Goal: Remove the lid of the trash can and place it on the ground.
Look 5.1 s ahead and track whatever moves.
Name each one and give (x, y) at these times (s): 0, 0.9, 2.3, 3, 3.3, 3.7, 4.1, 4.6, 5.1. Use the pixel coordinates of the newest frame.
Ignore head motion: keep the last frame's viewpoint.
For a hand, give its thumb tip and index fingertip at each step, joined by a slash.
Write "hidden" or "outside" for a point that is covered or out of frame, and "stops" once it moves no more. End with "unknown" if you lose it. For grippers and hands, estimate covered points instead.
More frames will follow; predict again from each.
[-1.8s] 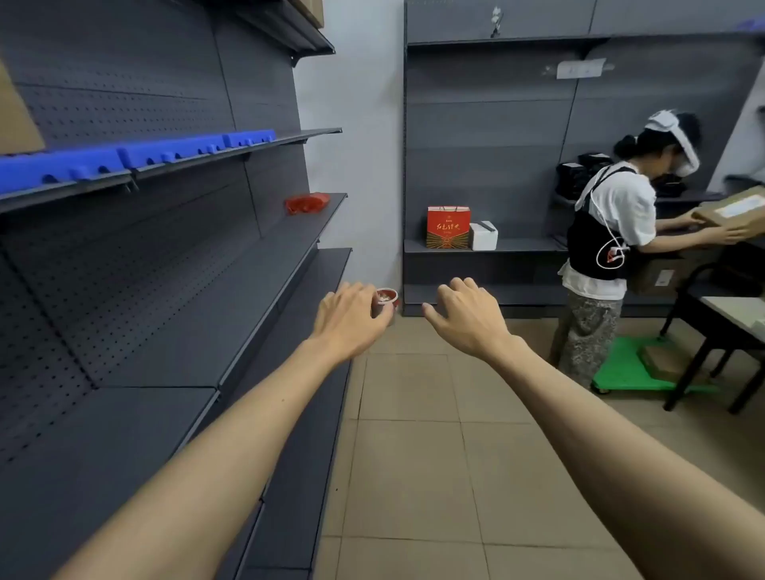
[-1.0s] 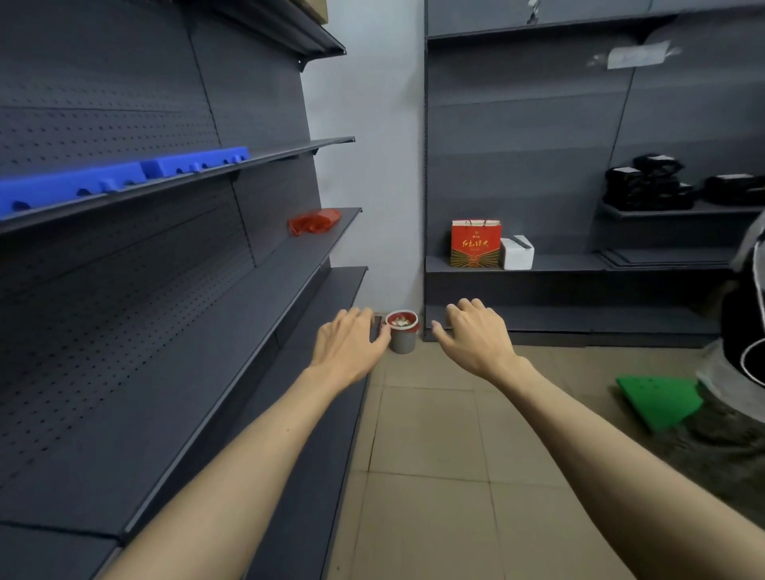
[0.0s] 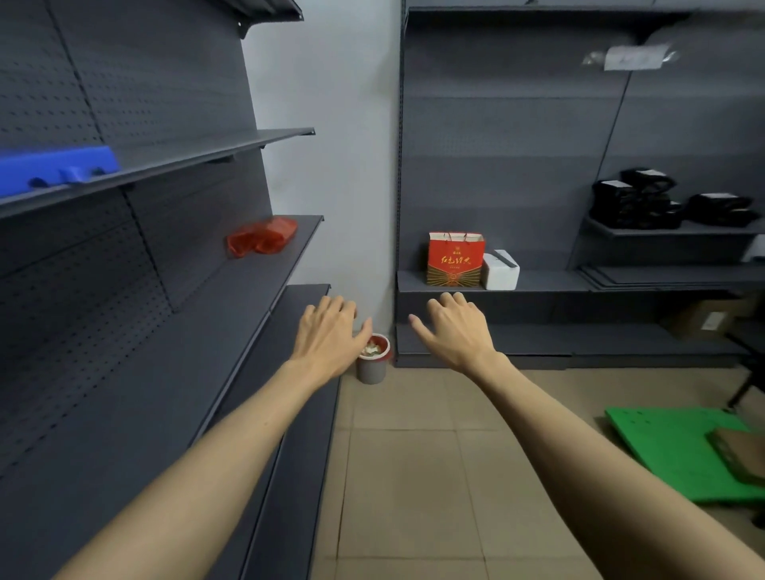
white ring-shaped trash can lid: (373, 347) (373, 347) (373, 347) (373, 347) (373, 347) (373, 347) (370, 347) (372, 340) (399, 339)
left hand: (366, 317)/(348, 319) (385, 240)/(371, 243) (370, 240)/(363, 244) (367, 295)/(363, 297) (364, 323)/(360, 324) (356, 342)/(352, 342) (355, 343)/(353, 344) (355, 335)/(353, 336) (384, 333)/(382, 332)
right hand: (413, 313)/(435, 317) (409, 238)/(421, 244) (383, 239)/(392, 244) (380, 295)/(387, 298) (380, 320)/(387, 321) (383, 339)/(386, 338) (385, 339)/(386, 340) (387, 336)/(387, 333) (418, 336)/(419, 336)

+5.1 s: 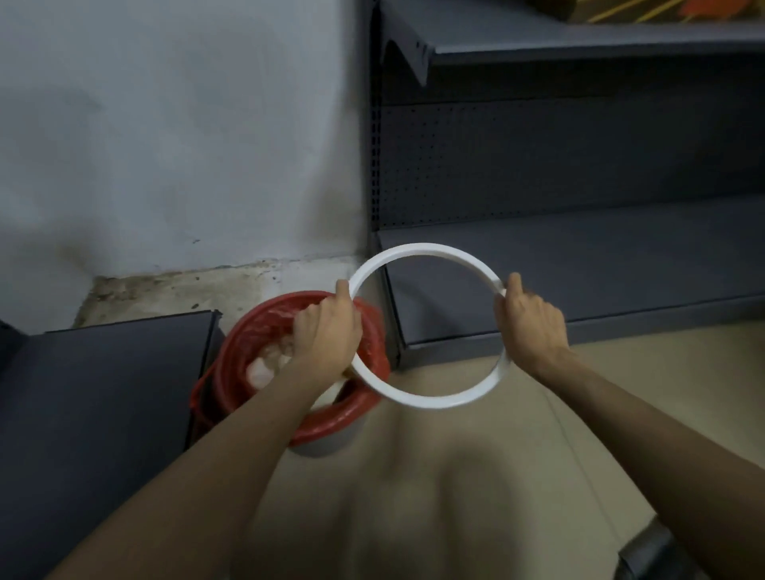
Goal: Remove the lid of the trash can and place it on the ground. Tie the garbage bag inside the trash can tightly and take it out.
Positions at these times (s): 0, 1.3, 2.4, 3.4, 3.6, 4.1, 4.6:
white ring-shaped trash can lid: (428, 325) (479, 454) stops
red garbage bag with trash: (281, 366) (281, 366) (301, 367) stops
left hand: (351, 301)/(344, 291) (446, 393)/(435, 381) (207, 367)/(206, 358) (197, 350)/(207, 361) (193, 345)/(206, 353) (208, 339)/(216, 342) (204, 318)/(216, 341)
right hand: (509, 297)/(512, 295) (536, 408)/(553, 415) (366, 311)/(370, 312) (364, 312)/(371, 326) (360, 299)/(373, 315) (359, 290)/(370, 307) (362, 290)/(353, 296)

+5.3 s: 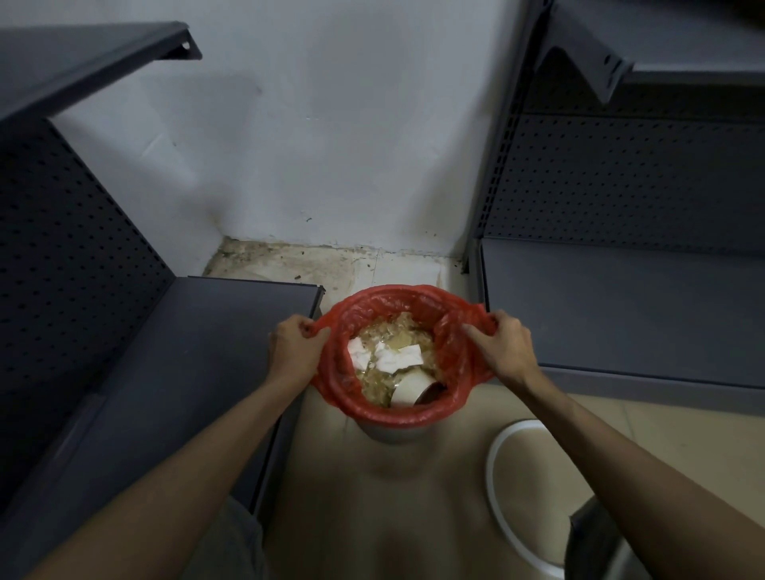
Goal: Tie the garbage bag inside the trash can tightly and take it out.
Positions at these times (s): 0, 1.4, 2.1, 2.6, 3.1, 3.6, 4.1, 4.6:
red garbage bag with trash: (400, 356) (392, 351) (394, 354) (391, 366) (390, 370) (389, 381) stops
left hand: (326, 328)/(321, 332) (316, 273)/(323, 301) (382, 272)/(374, 286) (377, 330)/(372, 282) (376, 330)/(383, 334) (377, 341)/(383, 352) (377, 354)/(382, 345) (349, 332)/(353, 339)
right hand: (465, 322)/(477, 329) (461, 258)/(455, 289) (383, 292)/(395, 282) (378, 286)/(364, 319) (382, 323)/(373, 339) (404, 384)/(397, 340) (389, 363)/(388, 344) (401, 339)/(381, 343)

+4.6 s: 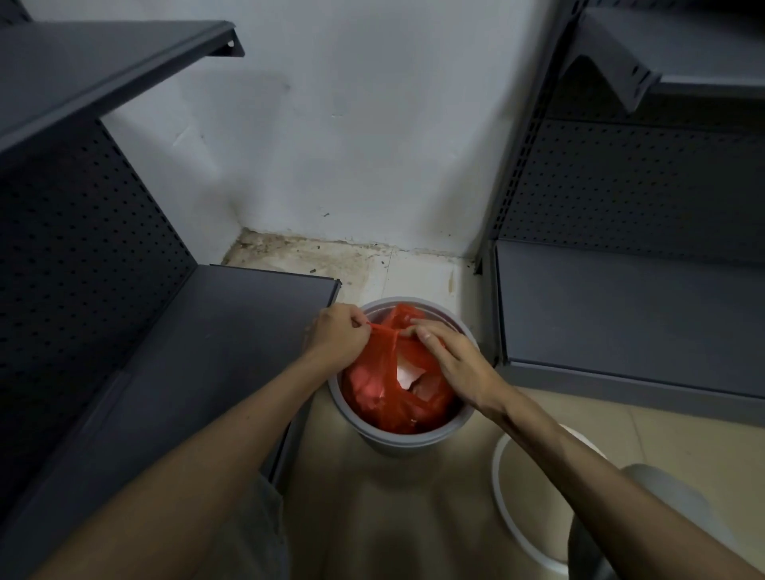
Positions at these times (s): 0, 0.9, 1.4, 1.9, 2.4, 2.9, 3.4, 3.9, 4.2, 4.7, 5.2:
red garbage bag with trash: (400, 375) (405, 383) (408, 384) (409, 384) (413, 384) (411, 387) (414, 392) stops
left hand: (369, 323)/(372, 329) (313, 358)/(311, 366) (372, 361)/(380, 337) (382, 361)/(382, 372) (393, 351)/(412, 350) (404, 357)/(419, 350) (410, 366)/(418, 352) (406, 364)/(410, 369) (405, 365)/(403, 369) (406, 369)/(407, 379) (406, 369)/(404, 368)
right hand: (421, 331)/(400, 334) (466, 352)/(475, 371) (434, 362)/(445, 343) (458, 371)/(456, 365) (431, 346)/(445, 353) (413, 354)/(416, 363) (416, 365)/(421, 375) (414, 359)/(423, 374) (416, 364)/(423, 376) (422, 356)/(420, 374) (424, 367)/(426, 371)

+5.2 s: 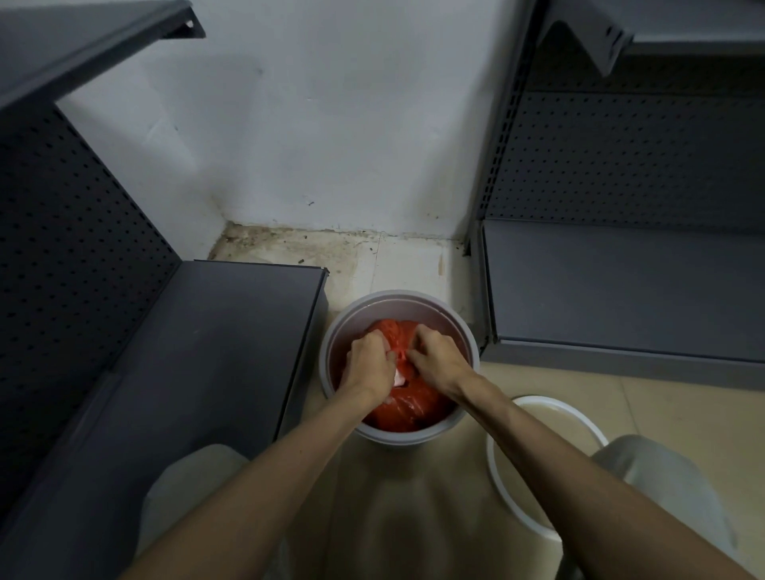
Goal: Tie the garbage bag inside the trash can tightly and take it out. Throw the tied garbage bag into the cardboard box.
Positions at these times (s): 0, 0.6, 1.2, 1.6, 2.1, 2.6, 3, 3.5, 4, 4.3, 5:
red garbage bag with trash: (400, 378) (399, 373) (399, 377) (400, 379) (408, 326) hidden hidden hidden hidden hidden hidden
left hand: (394, 353)/(393, 352) (395, 365)/(378, 350) (397, 374)/(393, 341) (395, 351)/(394, 343) (404, 270)/(401, 264) unknown
right hand: (412, 350)/(415, 353) (409, 360)/(414, 352) (400, 375)/(403, 347) (404, 362)/(400, 337) (420, 267)/(415, 262) unknown

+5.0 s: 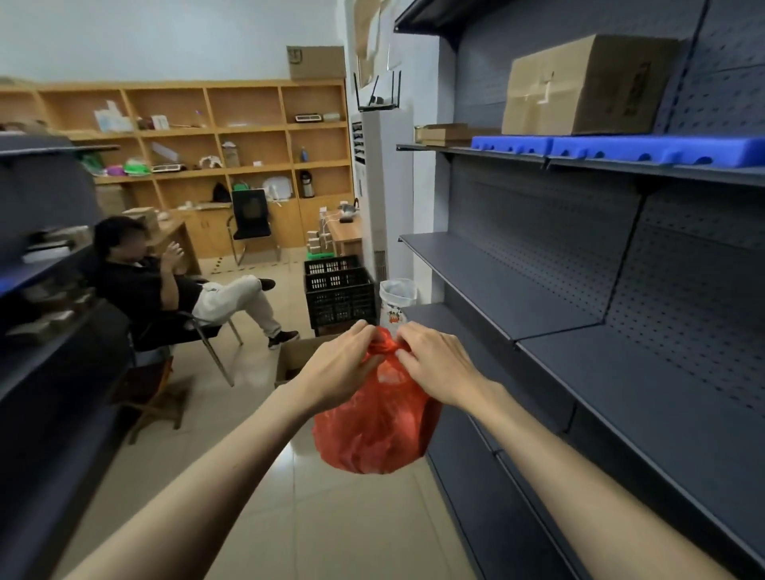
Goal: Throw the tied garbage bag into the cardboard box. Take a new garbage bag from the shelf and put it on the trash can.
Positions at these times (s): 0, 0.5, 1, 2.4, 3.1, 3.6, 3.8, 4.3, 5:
red garbage bag with trash: (377, 407) (347, 324) (311, 289) (313, 284) (324, 332) (328, 305) (328, 305) hidden hidden
left hand: (387, 354)/(383, 343) (346, 305)/(344, 300) (314, 281)/(312, 279) (315, 286)/(314, 286) (325, 334)/(324, 333) (328, 260)/(326, 263) (340, 220)/(338, 224) (376, 179)/(375, 184) (406, 205)/(414, 211)
right hand: (398, 347)/(402, 346) (350, 300)/(350, 301) (318, 277)/(319, 278) (318, 284)/(319, 285) (329, 331)/(330, 333) (330, 259)/(332, 263) (345, 222)/(347, 225) (380, 182)/(386, 188) (401, 217)/(401, 230)

